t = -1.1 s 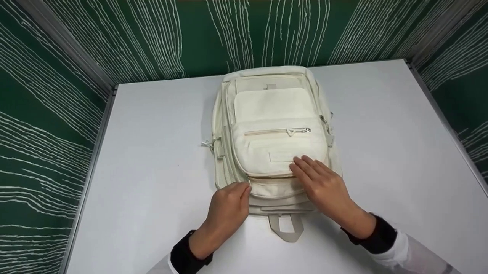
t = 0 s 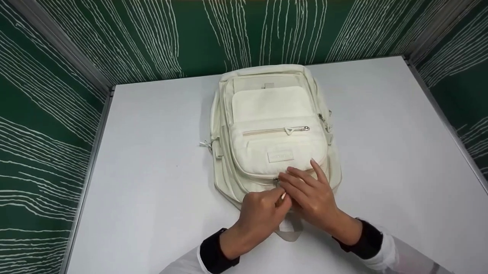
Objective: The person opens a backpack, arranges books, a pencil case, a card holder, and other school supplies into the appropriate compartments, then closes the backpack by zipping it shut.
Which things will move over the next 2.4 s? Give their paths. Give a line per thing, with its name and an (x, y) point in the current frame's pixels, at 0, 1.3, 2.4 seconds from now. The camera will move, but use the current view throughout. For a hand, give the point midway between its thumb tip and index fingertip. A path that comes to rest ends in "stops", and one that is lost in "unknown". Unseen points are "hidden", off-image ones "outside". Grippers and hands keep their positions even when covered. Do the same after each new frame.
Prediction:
left hand: (293, 198) (272, 176) (269, 177)
right hand: (291, 184) (300, 189) (349, 155)

